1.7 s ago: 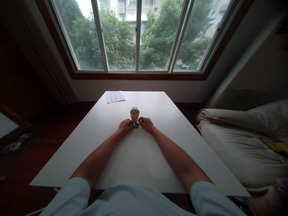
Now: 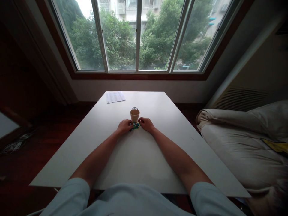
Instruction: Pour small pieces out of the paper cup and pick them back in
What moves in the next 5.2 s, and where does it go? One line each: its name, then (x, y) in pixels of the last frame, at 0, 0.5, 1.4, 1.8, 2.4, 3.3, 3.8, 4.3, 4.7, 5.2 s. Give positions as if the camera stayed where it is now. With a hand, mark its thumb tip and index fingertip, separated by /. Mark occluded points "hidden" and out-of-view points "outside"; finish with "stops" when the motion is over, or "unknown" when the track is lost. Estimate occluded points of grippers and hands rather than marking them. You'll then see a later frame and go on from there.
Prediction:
left hand: (133, 125)/(133, 124) (133, 126)/(133, 124) (133, 125)/(134, 125) (134, 125)/(134, 125) (133, 123)/(135, 123) (130, 114)/(132, 112) (132, 116)/(134, 111) (130, 115)/(132, 110) (128, 121)/(127, 123) (124, 130)/(123, 129)

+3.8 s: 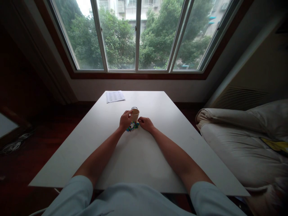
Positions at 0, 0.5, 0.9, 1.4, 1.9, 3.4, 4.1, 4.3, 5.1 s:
left hand: (132, 116)/(134, 111) (129, 115)/(132, 110) (127, 121)/(126, 123) (124, 130)/(122, 129) (123, 128)/(124, 127) (124, 126)/(124, 126) (125, 120)/(127, 119) (128, 116)/(129, 116) (132, 114)/(133, 113)
right hand: (140, 122)/(139, 122) (141, 122)/(139, 122) (140, 122)/(138, 122) (137, 124)/(136, 124) (136, 128)/(136, 127) (138, 127)/(136, 126) (137, 128)/(135, 127) (137, 126)/(136, 126) (140, 120)/(139, 120)

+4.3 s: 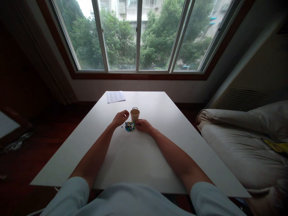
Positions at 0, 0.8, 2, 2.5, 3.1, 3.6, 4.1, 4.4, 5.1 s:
left hand: (128, 117)/(129, 116) (133, 114)/(133, 113) (130, 120)/(132, 120) (133, 125)/(136, 125) (132, 125)/(133, 124) (132, 125)/(132, 125) (131, 125)/(132, 124) (131, 124)/(132, 124) (131, 120)/(131, 119)
right hand: (137, 126)/(136, 126) (140, 120)/(139, 121) (141, 114)/(140, 114) (139, 125)/(138, 125) (138, 127)/(138, 127) (140, 127)/(138, 127) (139, 128)/(138, 128) (139, 128)/(138, 128) (139, 123)/(139, 123)

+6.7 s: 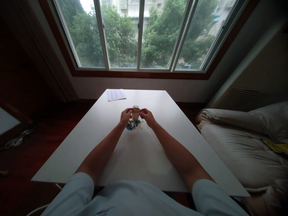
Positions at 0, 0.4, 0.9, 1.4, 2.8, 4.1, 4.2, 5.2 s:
left hand: (132, 111)/(134, 109) (132, 111)/(134, 110) (134, 117)/(135, 117) (136, 123)/(135, 122) (133, 121)/(133, 121) stops
right hand: (140, 114)/(140, 112) (141, 112)/(141, 111) (144, 111)/(143, 110) (141, 121)/(141, 121) stops

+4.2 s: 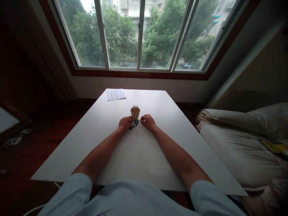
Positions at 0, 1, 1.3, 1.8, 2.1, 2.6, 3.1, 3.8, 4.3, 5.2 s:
left hand: (132, 121)/(133, 121) (133, 121)/(133, 121) (133, 121)/(133, 121) (133, 121)/(133, 121) (133, 121)/(134, 121) (134, 121)/(135, 121) (130, 117)/(131, 116) (128, 109)/(128, 109) (133, 107)/(134, 107) (131, 112)/(133, 108)
right hand: (142, 120)/(141, 121) (141, 121)/(141, 122) (142, 119)/(142, 119) (142, 111)/(142, 112) (139, 111)/(140, 111) (143, 108)/(143, 109) (144, 112)/(144, 112) (144, 114)/(143, 113) stops

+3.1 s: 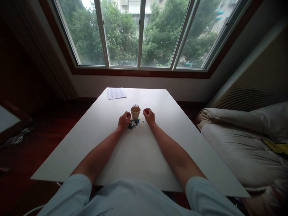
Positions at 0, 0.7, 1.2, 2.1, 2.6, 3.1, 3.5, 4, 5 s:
left hand: (130, 117)/(131, 116) (128, 109)/(128, 108) (133, 107)/(134, 107) (131, 111)/(133, 108) (127, 112)/(128, 109) (127, 113)/(128, 110) (125, 114)/(127, 113) (127, 116)/(128, 116) (135, 120)/(131, 122)
right hand: (144, 112)/(144, 112) (144, 113)/(143, 113) (144, 113)/(143, 112) (143, 113)/(142, 112) (143, 111)/(142, 107) (137, 114)/(136, 108) (145, 111)/(143, 111) (141, 117)/(140, 118) (139, 119)/(140, 119)

